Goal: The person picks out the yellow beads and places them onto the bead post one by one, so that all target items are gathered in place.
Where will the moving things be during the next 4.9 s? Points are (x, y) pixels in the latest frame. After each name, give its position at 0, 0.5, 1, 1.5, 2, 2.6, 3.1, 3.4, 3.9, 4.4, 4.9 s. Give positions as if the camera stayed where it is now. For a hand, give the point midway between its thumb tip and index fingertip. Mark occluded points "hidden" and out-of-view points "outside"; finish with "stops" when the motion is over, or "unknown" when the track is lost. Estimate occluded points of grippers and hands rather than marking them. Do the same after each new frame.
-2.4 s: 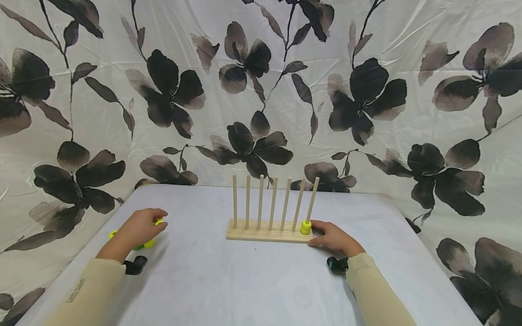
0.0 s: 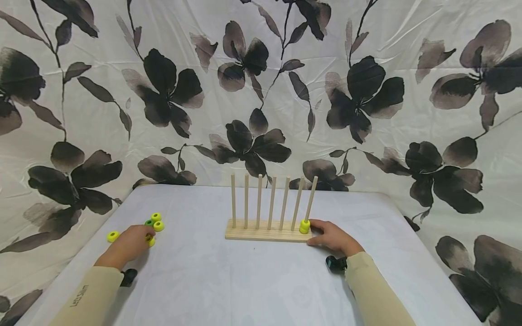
yellow bead: (151, 242) (156, 238) (163, 233) (171, 227) (185, 222) (201, 217) (211, 212) (217, 210) (225, 206) (233, 201) (245, 198)
left hand: (146, 240) (153, 239) (160, 234) (169, 228) (184, 223) (197, 216) (206, 211) (212, 208) (220, 204) (228, 200) (242, 198)

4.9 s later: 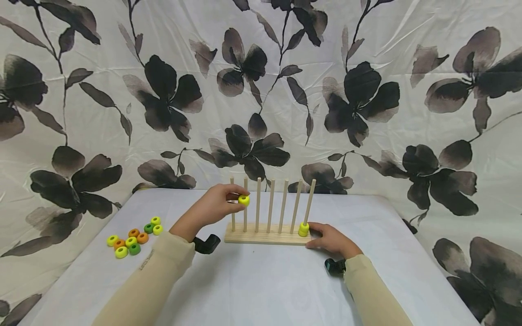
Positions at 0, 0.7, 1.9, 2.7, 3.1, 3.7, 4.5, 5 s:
yellow bead: (244, 200) (255, 189) (280, 178) (297, 174) (302, 173) (307, 175) (314, 177) (308, 209)
left hand: (241, 201) (251, 189) (275, 178) (291, 173) (296, 173) (301, 173) (308, 176) (301, 178)

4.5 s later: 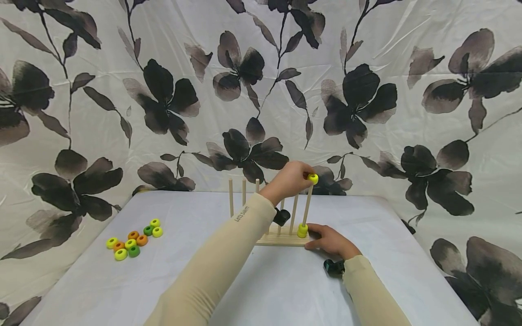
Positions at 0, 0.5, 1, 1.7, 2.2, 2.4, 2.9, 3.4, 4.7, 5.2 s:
yellow bead: (313, 178) (307, 211) (304, 223) stops
left hand: (306, 179) (299, 181) (302, 176) (277, 175) (261, 177) (255, 177) (235, 181) (217, 186) (173, 207) (162, 217)

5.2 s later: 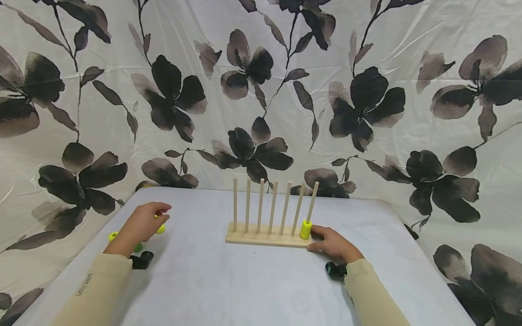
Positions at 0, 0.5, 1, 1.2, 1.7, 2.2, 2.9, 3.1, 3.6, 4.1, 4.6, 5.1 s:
yellow bead: (161, 229) (161, 229) (161, 229) (161, 229) (163, 227) (164, 228) (168, 227) (172, 225) (178, 223) (185, 219) (195, 219) (203, 214)
left hand: (166, 213) (158, 218) (157, 222) (157, 223) (157, 227) (155, 228) (161, 227) (167, 223) (173, 221) (181, 219) (192, 218) (199, 212)

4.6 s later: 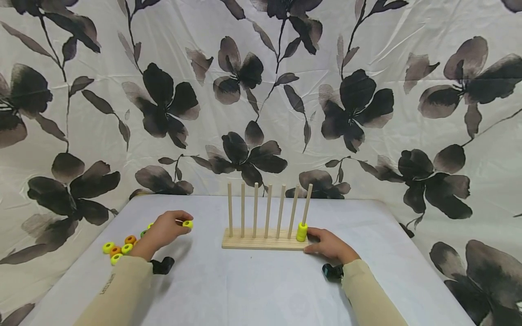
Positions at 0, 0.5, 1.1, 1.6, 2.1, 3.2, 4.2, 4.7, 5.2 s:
yellow bead: (188, 225) (195, 219) (204, 216) (214, 210) (224, 204) (255, 191) (278, 181) (288, 181) (298, 181)
left hand: (186, 224) (193, 218) (203, 215) (211, 209) (221, 203) (250, 190) (273, 181) (283, 181) (292, 180)

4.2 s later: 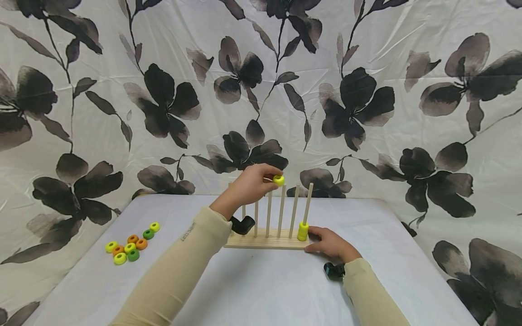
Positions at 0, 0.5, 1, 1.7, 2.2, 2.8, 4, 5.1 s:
yellow bead: (279, 180) (289, 180) (298, 180) (308, 180) (311, 181) (312, 184) (304, 221) (304, 221)
left hand: (273, 180) (283, 180) (293, 179) (302, 180) (303, 180) (304, 183) (297, 179) (249, 171)

